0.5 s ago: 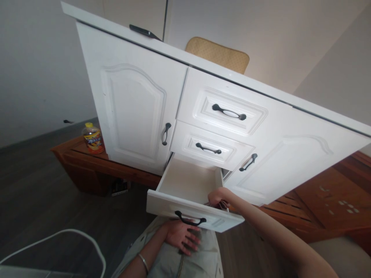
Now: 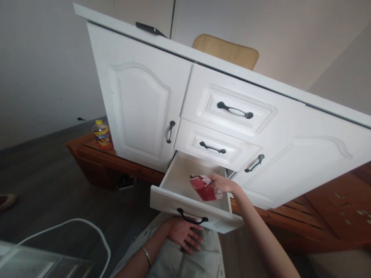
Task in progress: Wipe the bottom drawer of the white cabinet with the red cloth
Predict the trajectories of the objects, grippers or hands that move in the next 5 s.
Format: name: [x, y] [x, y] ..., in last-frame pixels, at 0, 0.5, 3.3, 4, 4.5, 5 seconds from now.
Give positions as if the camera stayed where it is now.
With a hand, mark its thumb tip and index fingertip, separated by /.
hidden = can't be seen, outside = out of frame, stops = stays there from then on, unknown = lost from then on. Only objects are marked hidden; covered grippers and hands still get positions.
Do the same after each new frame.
red patterned cloth: [205, 188] [171, 191] [181, 173] [225, 177] [219, 206] hidden
left hand: [197, 221]/[201, 231] [197, 222]/[200, 231] [193, 205]/[196, 198] [201, 202]/[204, 203] [202, 175]/[204, 173] [185, 226]/[188, 209]
right hand: [211, 189]/[207, 189] [184, 196]/[175, 199] [182, 179]/[179, 176] [226, 185]/[222, 180] [226, 207]/[222, 204] unknown

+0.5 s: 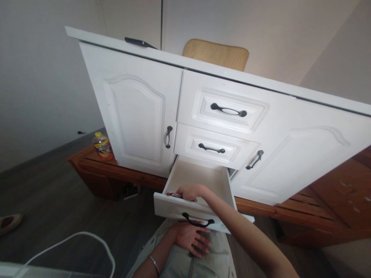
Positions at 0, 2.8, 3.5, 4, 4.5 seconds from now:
red patterned cloth: [174, 195] [183, 176] [228, 175] [224, 206] hidden
left hand: [203, 224]/[208, 233] [199, 208]/[200, 200] [206, 203]/[209, 204] [204, 176]/[205, 174] [192, 230]/[193, 212]
right hand: [188, 199]/[179, 204] [185, 182]/[182, 180] [229, 183]/[224, 179] [231, 206]/[227, 203] unknown

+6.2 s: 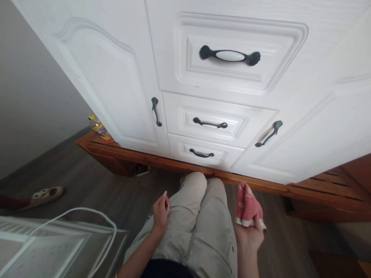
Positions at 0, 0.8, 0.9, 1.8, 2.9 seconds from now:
red patterned cloth: [249, 206] hidden hidden [241, 206] [226, 201]
left hand: [166, 193]/[167, 207] [224, 206]/[220, 192] [232, 216]/[232, 206] [184, 204]/[185, 201] [171, 213]/[174, 214]

